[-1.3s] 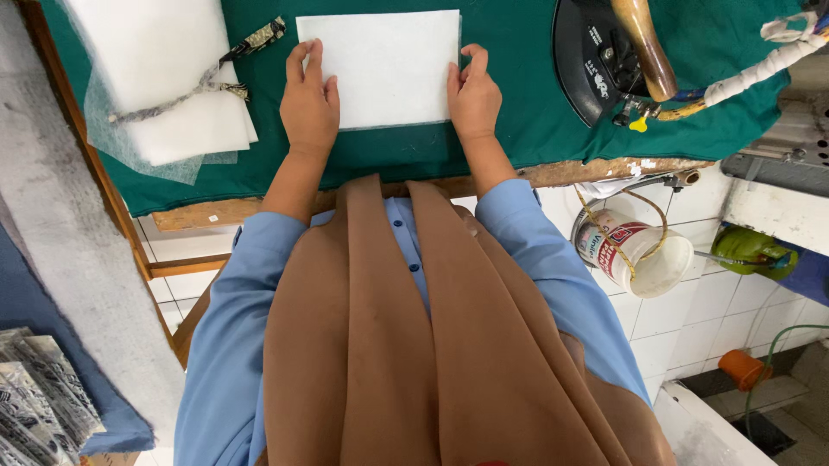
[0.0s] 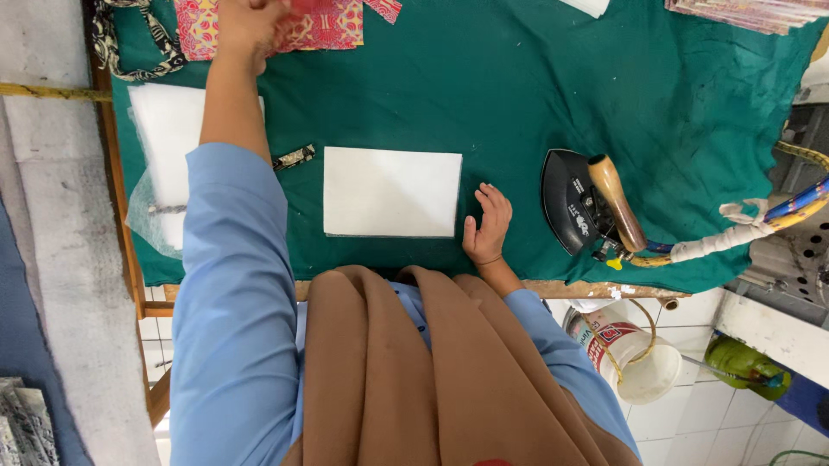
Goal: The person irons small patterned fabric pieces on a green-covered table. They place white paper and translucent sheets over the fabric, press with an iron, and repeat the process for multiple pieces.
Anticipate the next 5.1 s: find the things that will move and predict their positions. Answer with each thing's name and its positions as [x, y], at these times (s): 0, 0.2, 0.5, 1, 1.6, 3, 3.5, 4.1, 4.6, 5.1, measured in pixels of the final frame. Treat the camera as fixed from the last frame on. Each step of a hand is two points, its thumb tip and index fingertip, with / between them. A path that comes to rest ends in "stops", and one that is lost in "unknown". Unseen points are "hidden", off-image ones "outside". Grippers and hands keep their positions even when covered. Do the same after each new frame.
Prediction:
pink patterned fabric piece: hidden [258, 32] [355, 163] [381, 200] [393, 188] [392, 196] [392, 196] [392, 196] hidden hidden
white paper sheet: [587, 5] [587, 5] hidden hidden hidden hidden outside [400, 46] [366, 199] [398, 185]
right hand: [471, 212]/[480, 189] [487, 192]/[488, 167] [397, 148]/[387, 141] [447, 157]/[424, 138] [451, 167]/[472, 138] [505, 57]/[525, 38] outside [455, 89]/[442, 57] [455, 186]/[464, 157] [463, 172]/[465, 171]

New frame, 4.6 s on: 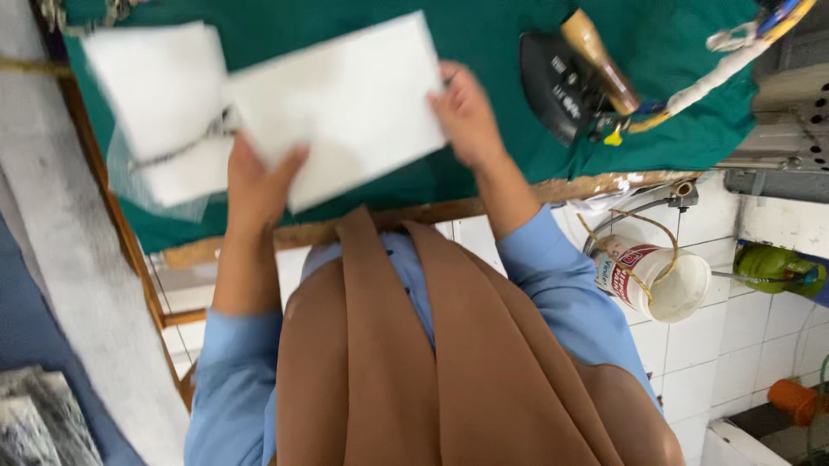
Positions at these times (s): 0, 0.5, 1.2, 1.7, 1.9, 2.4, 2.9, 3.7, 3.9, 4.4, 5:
white paper sheet: [337, 110] [370, 107] stops
translucent sheet: [162, 175] [162, 175] [162, 175] [162, 175] [162, 175] [169, 130] [326, 169] [370, 113] stops
left hand: [298, 153]/[274, 122] [319, 114]/[303, 87] [314, 124]/[291, 93] [303, 123]/[296, 101] [225, 106]/[202, 101] [133, 106]/[143, 110] [314, 193]/[307, 159] [315, 120]/[289, 87] [315, 126]/[289, 93] [331, 125]/[319, 108] [307, 103]/[298, 92]
right hand: [429, 97]/[432, 65] [437, 88]/[438, 88] [435, 102]/[444, 80] [382, 135]/[378, 89] [385, 133]/[379, 87] [381, 113]/[382, 61] [358, 126]/[354, 125] [438, 94]/[442, 99] [438, 100]/[443, 105] [428, 108]/[435, 97] [405, 115]/[405, 90]

